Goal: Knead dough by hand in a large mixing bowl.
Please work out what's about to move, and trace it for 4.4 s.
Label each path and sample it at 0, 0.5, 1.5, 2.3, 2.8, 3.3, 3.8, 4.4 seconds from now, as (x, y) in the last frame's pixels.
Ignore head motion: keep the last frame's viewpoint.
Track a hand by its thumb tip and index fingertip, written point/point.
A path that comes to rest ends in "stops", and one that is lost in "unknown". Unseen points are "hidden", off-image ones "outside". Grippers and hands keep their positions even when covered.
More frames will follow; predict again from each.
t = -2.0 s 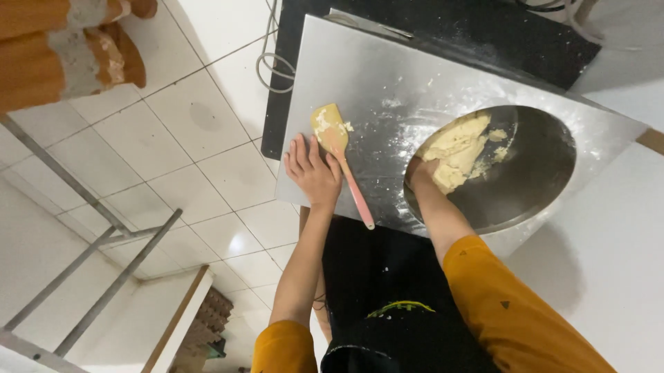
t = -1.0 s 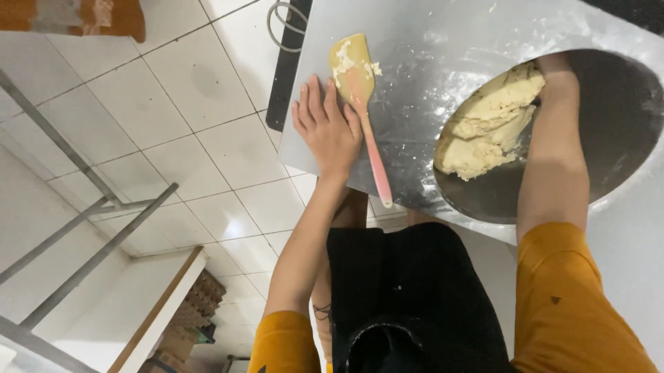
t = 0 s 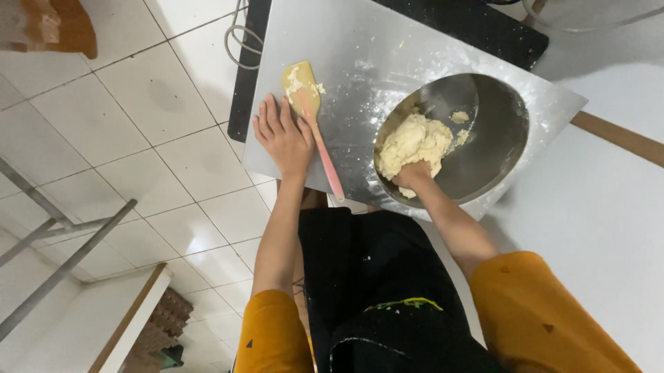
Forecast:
yellow spatula with pink handle: (313, 124) (313, 124) (313, 124) (293, 179) (324, 223) (343, 221) (456, 172) (454, 135)
pale yellow dough: (415, 145) (416, 143) (418, 138) (456, 242) (456, 242) (456, 242) (456, 242) (388, 170)
left hand: (298, 118)/(283, 99) (297, 117)/(282, 98) (299, 124)/(282, 109) (314, 224)/(306, 214) (344, 260)/(337, 252) (352, 263)/(339, 249) (325, 284)/(315, 267) (304, 222)/(264, 185)
right hand: (392, 178)/(398, 162) (395, 175)/(397, 162) (398, 166)/(401, 163) (504, 218)/(501, 221) (453, 236)/(453, 233) (393, 255)/(391, 247) (459, 218)/(458, 199) (467, 162)/(462, 153)

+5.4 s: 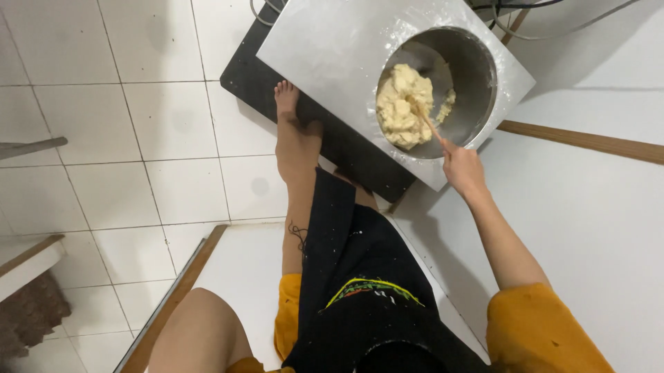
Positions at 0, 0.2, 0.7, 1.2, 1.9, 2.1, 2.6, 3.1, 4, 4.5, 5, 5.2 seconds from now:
yellow spatula with pink handle: (426, 120) (423, 115) (417, 106) (455, 139) (408, 126) (424, 128) (414, 124) (444, 140) (439, 113) (412, 133) (451, 105) (439, 137)
pale yellow dough: (405, 106) (415, 109) (405, 76) (428, 88) (411, 106) (429, 92) (410, 82) (441, 84) (442, 111) (416, 110) (439, 87) (417, 104)
left hand: (311, 123)/(288, 80) (309, 123)/(285, 81) (302, 126)/(279, 83) (302, 127)/(281, 82) (306, 123)/(281, 82) (306, 125)/(285, 80) (312, 124)/(287, 80) (310, 121)/(285, 77) (308, 141)/(287, 102) (330, 205)/(310, 180) (327, 198)/(310, 176) (327, 188)/(310, 175)
right hand: (445, 151)/(440, 139) (445, 133)/(442, 130) (419, 117)/(420, 115) (471, 175)/(468, 162) (420, 139)/(417, 137) (445, 158)/(443, 149) (438, 154)/(437, 141) (461, 165)/(460, 156) (453, 137)/(452, 128) (435, 156)/(433, 148) (470, 140)/(469, 131) (465, 168)/(464, 158)

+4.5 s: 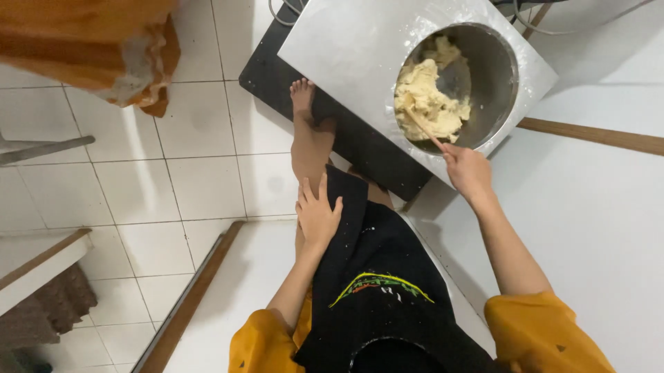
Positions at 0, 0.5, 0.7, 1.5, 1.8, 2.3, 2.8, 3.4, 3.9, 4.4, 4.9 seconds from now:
yellow spatula with pink handle: (425, 128) (465, 100) (452, 132) (442, 123) (460, 147) (459, 144) (456, 139) (457, 124) (452, 120) (439, 130) (477, 126)
pale yellow dough: (427, 100) (440, 88) (413, 109) (416, 119) (414, 157) (393, 140) (443, 130) (422, 108) (442, 138) (431, 105) (453, 117)
left hand: (341, 199)/(323, 174) (339, 192)/(322, 171) (339, 183)/(323, 169) (334, 179)/(321, 172) (334, 176)/(321, 169) (334, 176)/(321, 170) stops
right hand: (448, 151)/(446, 144) (485, 135)/(483, 126) (479, 164)/(479, 153) (457, 142)/(458, 140) (474, 162)/(469, 151) (480, 176)/(480, 166) (466, 159)/(465, 157) (463, 141)/(464, 136) (466, 143)/(467, 133) (459, 149)/(458, 143) (482, 145)/(480, 128)

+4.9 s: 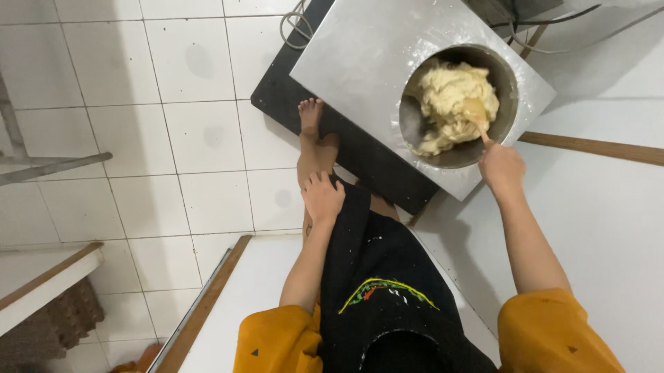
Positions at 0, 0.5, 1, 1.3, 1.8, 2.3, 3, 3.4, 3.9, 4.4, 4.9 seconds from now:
yellow spatula with pink handle: (481, 130) (461, 137) (498, 120) (503, 124) (478, 120) (473, 123) (376, 63) (336, 46) stops
pale yellow dough: (456, 102) (431, 114) (449, 85) (449, 85) (449, 85) (449, 85) (449, 85) (427, 10) (415, 41) (418, 72) outside
left hand: (336, 180)/(323, 175) (337, 180)/(324, 174) (338, 180)/(326, 173) (339, 181)/(327, 174) (340, 181)/(328, 175) (340, 181)/(328, 174) (334, 135)/(321, 122) (320, 42)/(306, 22) (326, 41)/(313, 20) stops
right hand: (487, 149)/(484, 132) (470, 160)/(470, 149) (491, 161)/(503, 146) (488, 171)/(499, 158) (469, 172)/(482, 157) (463, 174)/(475, 159) (376, 113)/(383, 98) (378, 98)/(377, 90) (376, 128)/(369, 125) (379, 151)/(376, 147) (410, 87)/(415, 80)

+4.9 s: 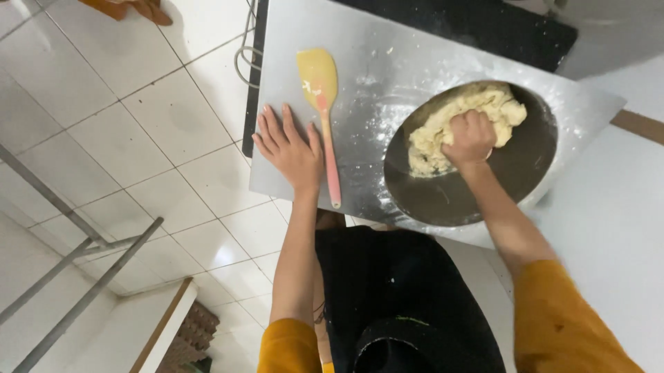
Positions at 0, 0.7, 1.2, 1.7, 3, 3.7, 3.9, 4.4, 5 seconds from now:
pale yellow dough: (465, 126) (461, 123) (434, 94) (446, 109) (436, 115) (456, 106) (459, 104) (451, 115) (472, 76)
left hand: (308, 125)/(283, 105) (313, 121)/(288, 102) (312, 122)/(286, 104) (314, 114)/(289, 94) (310, 110)/(285, 90) (310, 112)/(285, 92) (310, 112)/(285, 93) (309, 112)/(285, 91) (310, 108)/(284, 87)
right hand: (449, 129)/(457, 120) (434, 127)/(438, 135) (415, 89)/(418, 85) (469, 134)/(482, 123) (451, 147)/(483, 126) (402, 133)/(411, 123) (397, 125)/(398, 122) (495, 120)/(494, 110) (466, 61)/(477, 57)

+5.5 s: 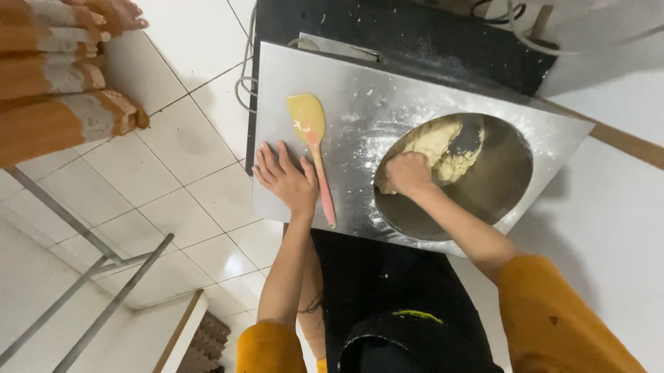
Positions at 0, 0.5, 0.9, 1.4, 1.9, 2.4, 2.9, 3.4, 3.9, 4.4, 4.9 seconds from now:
pale yellow dough: (433, 150) (432, 163) (429, 168) (426, 173) (427, 170) (426, 172) (425, 189) (436, 171) (433, 180) stops
left hand: (302, 157)/(278, 142) (304, 157)/(281, 141) (306, 162)/(284, 146) (308, 164)/(285, 148) (312, 158)/(289, 142) (313, 155)/(291, 138) (313, 158)/(292, 140) (309, 150)/(287, 133) (311, 155)/(290, 138) (310, 161)/(289, 144) (310, 162)/(289, 147)
right hand: (389, 180)/(401, 175) (384, 190)/(390, 185) (401, 200)/(406, 172) (428, 127)/(432, 119) (387, 195)/(396, 195) (419, 194)/(418, 178) (412, 162)/(413, 164) (390, 174)/(394, 168) (421, 163)/(423, 155) (463, 175)/(463, 164) (468, 221)/(469, 219)

